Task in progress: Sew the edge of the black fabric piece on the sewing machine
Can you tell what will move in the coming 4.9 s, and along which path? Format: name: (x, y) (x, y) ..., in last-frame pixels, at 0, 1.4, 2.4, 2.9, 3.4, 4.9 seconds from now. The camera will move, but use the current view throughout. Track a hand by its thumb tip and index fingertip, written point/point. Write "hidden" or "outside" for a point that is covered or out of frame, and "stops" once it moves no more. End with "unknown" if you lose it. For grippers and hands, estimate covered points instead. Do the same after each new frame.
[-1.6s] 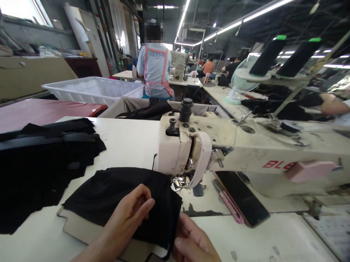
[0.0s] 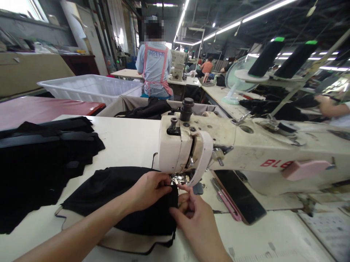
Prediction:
black fabric piece with beige lining: (123, 202) (117, 192) (118, 187) (117, 183) (115, 184) (110, 187)
left hand: (169, 191)/(171, 191) (166, 178)/(165, 179) unknown
right hand: (172, 211)/(172, 194) (182, 208)/(169, 192) (182, 218)/(167, 193) (181, 218)/(169, 191) (185, 213)/(172, 200) (189, 206)/(176, 191)

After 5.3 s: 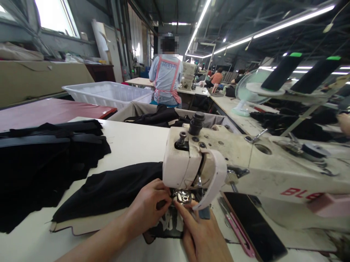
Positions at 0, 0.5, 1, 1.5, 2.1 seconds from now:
black fabric piece with beige lining: (112, 194) (111, 194) (114, 187) (115, 185) (114, 189)
left hand: (169, 201)/(170, 209) (170, 198)/(172, 205) (171, 187)/(176, 188) (170, 188)/(172, 192) (169, 194)/(172, 199)
right hand: (191, 232)/(175, 203) (191, 230)/(175, 199) (194, 230)/(180, 212) (194, 233)/(178, 209) (197, 226)/(180, 211)

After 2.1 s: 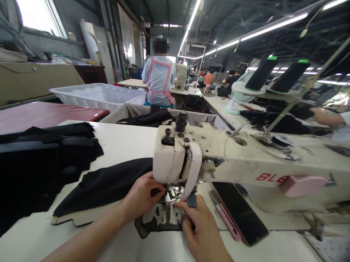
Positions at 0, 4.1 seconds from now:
black fabric piece with beige lining: (107, 189) (133, 217)
left hand: (162, 191)/(165, 196) (126, 238)/(137, 244)
right hand: (189, 218)/(173, 205) (142, 247)/(139, 251)

